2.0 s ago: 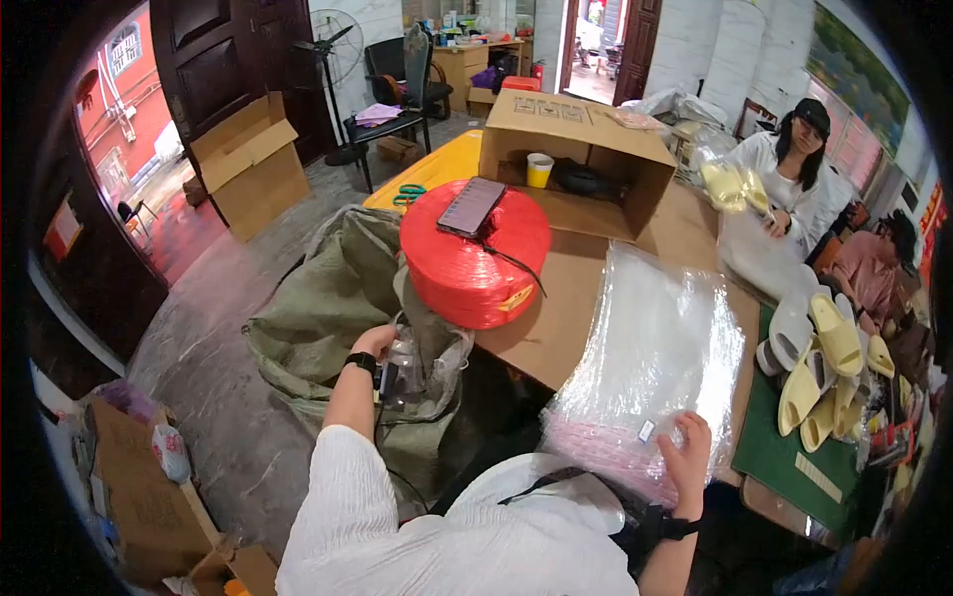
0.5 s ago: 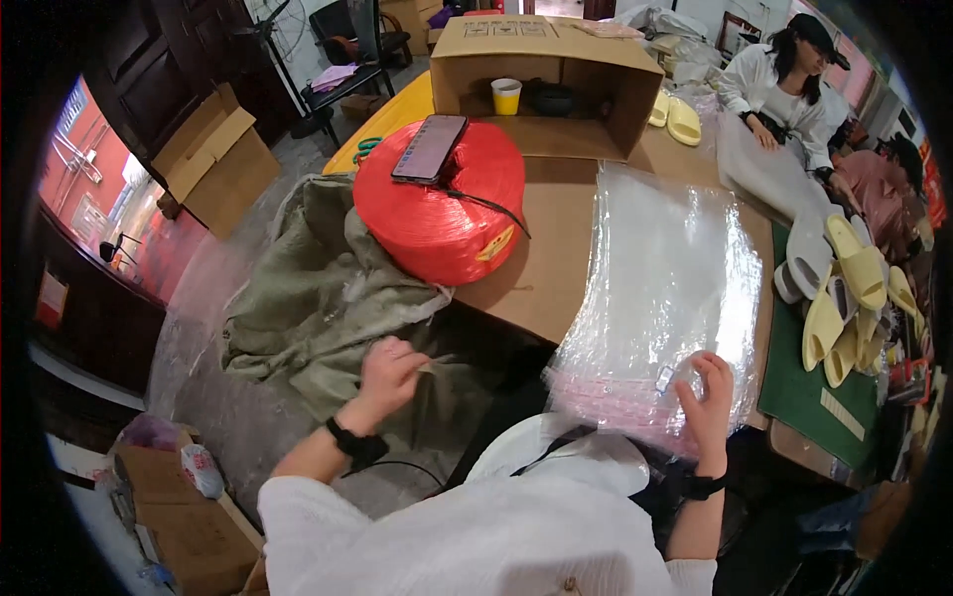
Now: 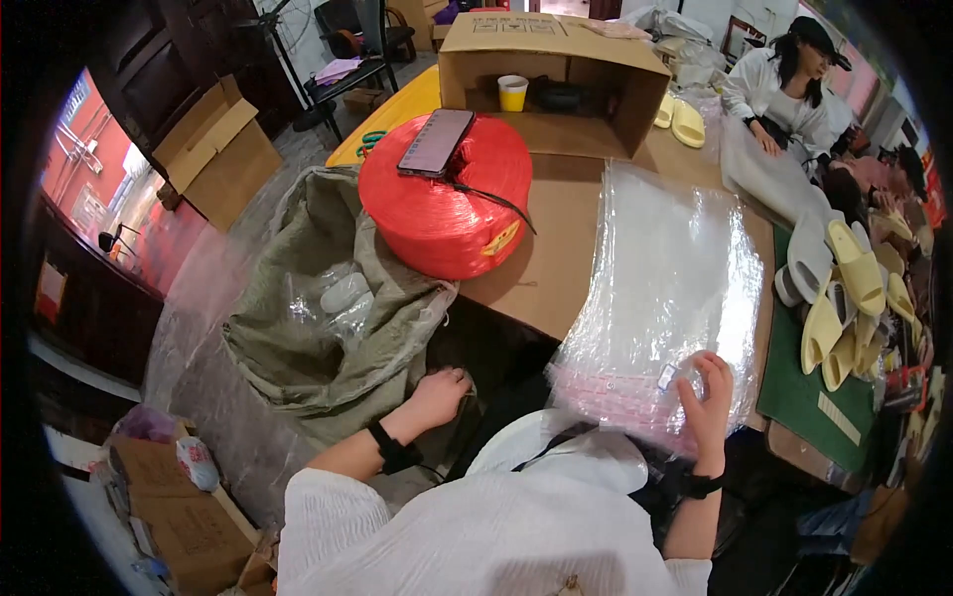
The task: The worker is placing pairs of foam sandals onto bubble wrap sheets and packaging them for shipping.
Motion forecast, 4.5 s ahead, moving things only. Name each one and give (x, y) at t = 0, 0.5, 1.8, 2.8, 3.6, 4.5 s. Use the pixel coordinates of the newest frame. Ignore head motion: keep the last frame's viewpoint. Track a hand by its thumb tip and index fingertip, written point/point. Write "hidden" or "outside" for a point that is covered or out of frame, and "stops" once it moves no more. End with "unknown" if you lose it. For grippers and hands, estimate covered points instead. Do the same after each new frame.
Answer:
yellow foam sandal: (822, 331) (822, 331) (822, 331) (822, 331) (804, 341) (717, 313)
yellow foam sandal: (855, 268) (855, 268) (855, 268) (855, 268) (855, 268) (824, 194)
left hand: (457, 398)/(467, 386) (492, 375)/(493, 361) (455, 406)/(460, 402) (648, 361)/(659, 322) stops
right hand: (686, 385)/(698, 363) (682, 385)/(699, 364) (686, 384)/(702, 364) (708, 373)/(720, 356) (802, 329)/(817, 323) (905, 251)/(889, 218)

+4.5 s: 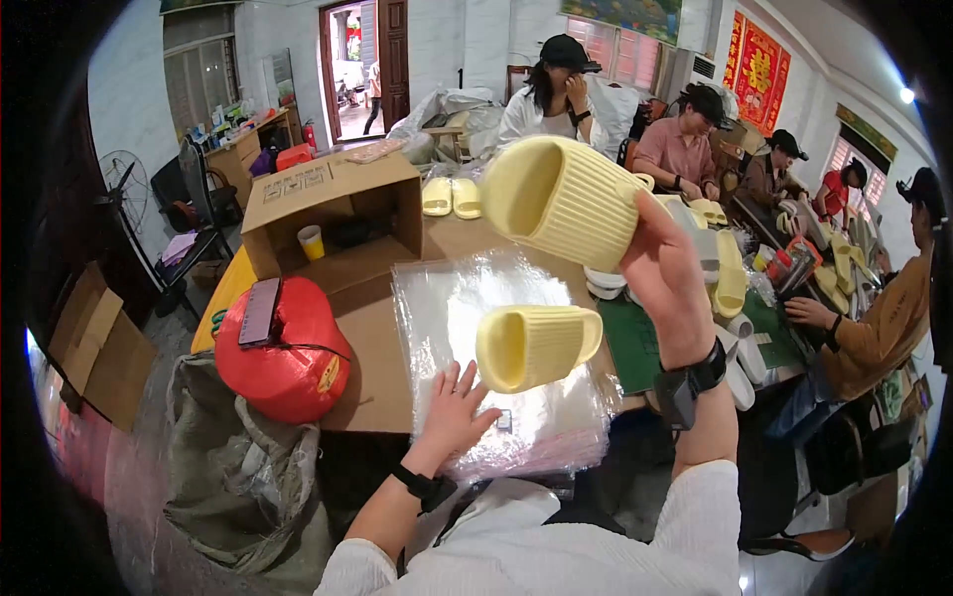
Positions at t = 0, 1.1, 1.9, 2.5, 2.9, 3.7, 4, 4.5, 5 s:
yellow foam sandal: (536, 346) (533, 332) (596, 333) (662, 368) (661, 378) (647, 393) (695, 389) (597, 420) (561, 357)
yellow foam sandal: (566, 201) (485, 379) (546, 345) (638, 403) (631, 430) (595, 439) (645, 422) (552, 475) (504, 375)
left hand: (497, 413)/(489, 380) (495, 412)/(494, 384) (501, 420)/(495, 385) (502, 448)/(499, 407) (492, 394)/(487, 391) (494, 403)/(497, 398) (506, 423)/(506, 399) (503, 401)/(508, 388) (538, 425)/(553, 405)
right hand: (644, 194)/(615, 181) (503, 364)/(523, 350) (568, 337)/(580, 342) (663, 403)/(657, 393) (656, 429)/(655, 414) (632, 432)/(641, 435) (683, 425)/(689, 431) (585, 465)/(597, 462) (542, 384)/(540, 382)

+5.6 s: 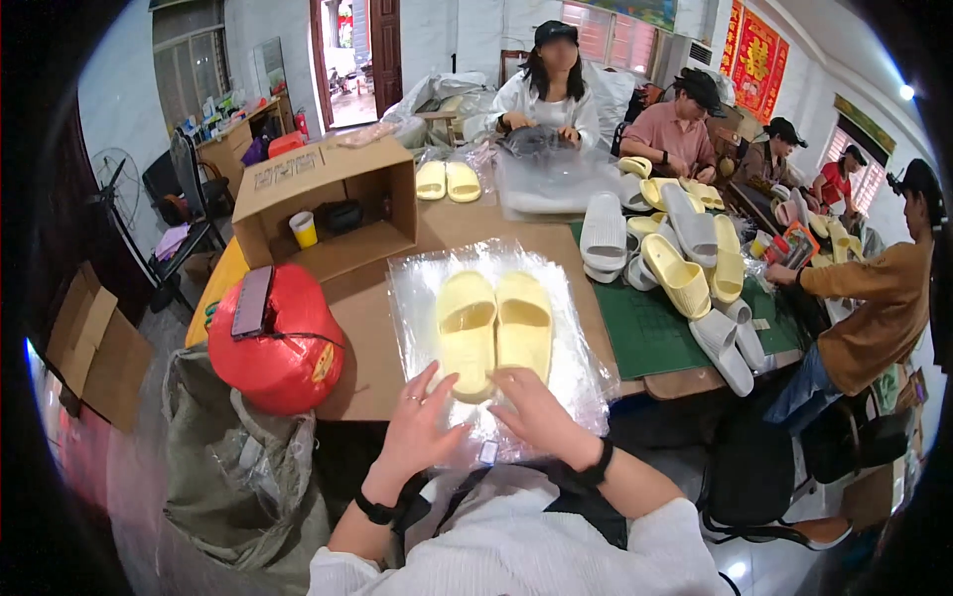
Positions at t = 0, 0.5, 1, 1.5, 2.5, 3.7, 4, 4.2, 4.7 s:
yellow foam sandal: (523, 325) (523, 325) (523, 325) (523, 325) (535, 336) (586, 314) (596, 315) (570, 336) (155, 402)
yellow foam sandal: (466, 334) (466, 334) (466, 334) (466, 334) (471, 341) (497, 311) (495, 323) (483, 339) (137, 419)
clear plastic bag with label: (494, 355) (496, 359) (500, 352) (498, 335) (498, 334) (530, 307) (538, 317) (535, 319) (145, 412)
left hand: (461, 420)/(457, 383) (408, 426)/(411, 399) (429, 448)/(435, 427) (432, 388)/(434, 410) (471, 405)/(443, 365) (476, 394)/(479, 352) (498, 413)/(502, 375) (496, 428)/(489, 385) (192, 462)/(176, 457)
right hand: (494, 407)/(490, 372) (588, 429)/(573, 406) (591, 397)/(585, 400) (586, 378)/(590, 369) (519, 402)/(521, 367) (565, 379)/(598, 342) (545, 387)/(563, 360) (542, 419)/(553, 385) (555, 395)/(558, 379)

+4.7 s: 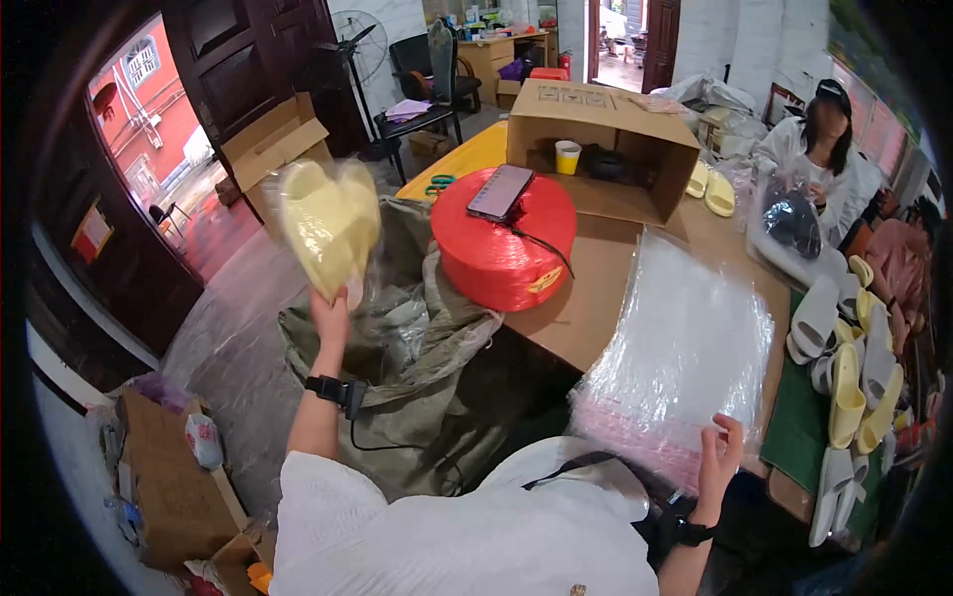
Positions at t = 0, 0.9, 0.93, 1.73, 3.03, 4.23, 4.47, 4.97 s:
gray foam sandal: (829, 492) (829, 492) (829, 492) (821, 486) (760, 393) (779, 378) (810, 419) (790, 479)
gray foam sandal: (852, 492) (852, 492) (852, 492) (852, 492) (701, 360) (738, 385) (775, 439) (756, 484)
left hand: (347, 291)/(332, 280) (397, 352)/(388, 345) (404, 337)/(394, 331) (643, 415)/(661, 384) (646, 420)/(662, 385) (643, 429)/(665, 388) (650, 419)/(668, 385) (665, 406)/(677, 384)
right hand: (707, 433)/(719, 421) (687, 434)/(699, 426) (687, 434)/(699, 425) (812, 482)/(815, 490) (689, 385)/(699, 386) (766, 392)/(768, 392) (796, 439)/(788, 445) (769, 490)/(775, 477)

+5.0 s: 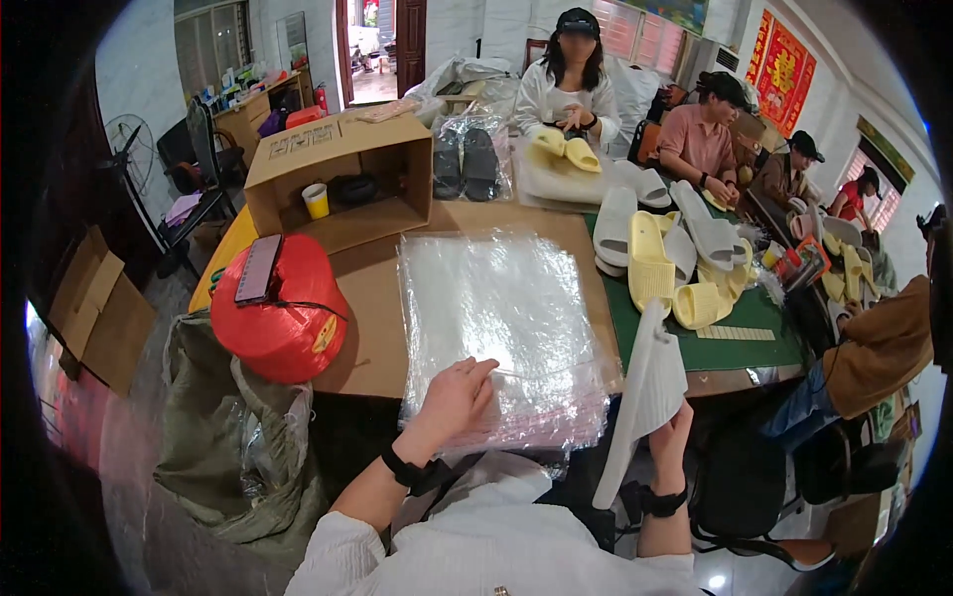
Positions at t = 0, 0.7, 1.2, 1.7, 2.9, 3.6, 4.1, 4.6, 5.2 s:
gray foam sandal: (666, 380) (572, 390) (568, 350) (508, 314) (524, 312) (524, 312) (536, 304) (531, 344) (576, 313)
gray foam sandal: (633, 402) (537, 457) (508, 386) (444, 334) (467, 313) (467, 313) (475, 305) (475, 335) (495, 310)
clear plastic bag: (499, 335) (496, 331) (498, 339) (477, 327) (495, 334) (496, 326) (502, 304) (500, 321) (530, 311)
left hand: (495, 387)/(496, 362) (498, 377)/(506, 359) (524, 416)/(547, 387) (483, 387)/(506, 367) (441, 370)/(421, 332) (423, 387)/(427, 385) (405, 363)/(417, 357) (439, 373)/(433, 366) (455, 398)/(453, 375)
right hand: (650, 399)/(650, 384) (565, 439)/(574, 430) (545, 389)/(554, 385) (473, 341)/(475, 338) (499, 412)/(500, 380) (578, 373)/(576, 378) (612, 344)/(603, 340) (567, 372)/(574, 363) (545, 391)/(556, 362)

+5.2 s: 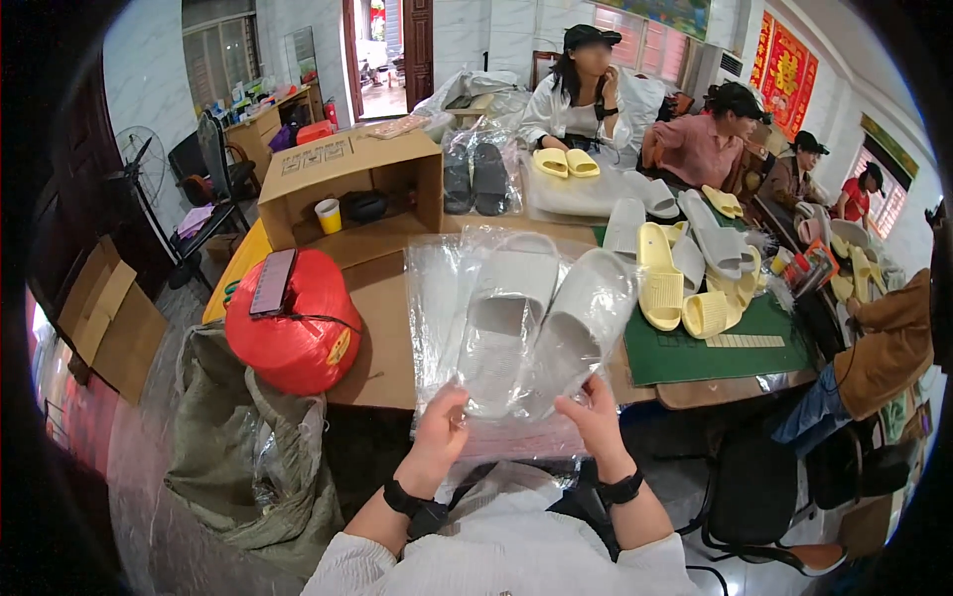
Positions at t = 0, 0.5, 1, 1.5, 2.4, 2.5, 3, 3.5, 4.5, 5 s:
gray foam sandal: (584, 325) (424, 275) (232, 458) hidden hidden hidden hidden hidden hidden hidden
gray foam sandal: (505, 323) (423, 354) (237, 485) hidden hidden hidden hidden hidden hidden hidden
clear plastic bag: (539, 323) (419, 312) (234, 470) hidden hidden hidden hidden hidden hidden hidden
yellow foam sandal: (658, 276) (658, 276) (658, 276) (658, 276) (658, 276) (658, 273) (628, 286) (635, 292) (522, 350) (597, 320)
yellow foam sandal: (713, 311) (713, 311) (713, 311) (713, 311) (713, 311) (713, 311) (687, 313) (660, 330) (563, 313) (618, 326)
left hand: (466, 410)/(464, 387) (406, 411)/(384, 368) (226, 491)/(213, 476) (316, 494)/(311, 495) (481, 397)/(483, 361) (491, 396)/(490, 362) (487, 405)/(487, 375) (492, 407)/(492, 377) (495, 404)/(495, 371) (497, 413)/(496, 371)
right hand: (554, 401)/(566, 373) (533, 435)/(543, 377) (543, 399)/(546, 372) (564, 407)/(571, 384) (619, 323)/(632, 308) (667, 302)/(685, 292) (673, 312)/(681, 277) (636, 314)/(648, 298) (531, 344)/(549, 327) (612, 315)/(619, 326)

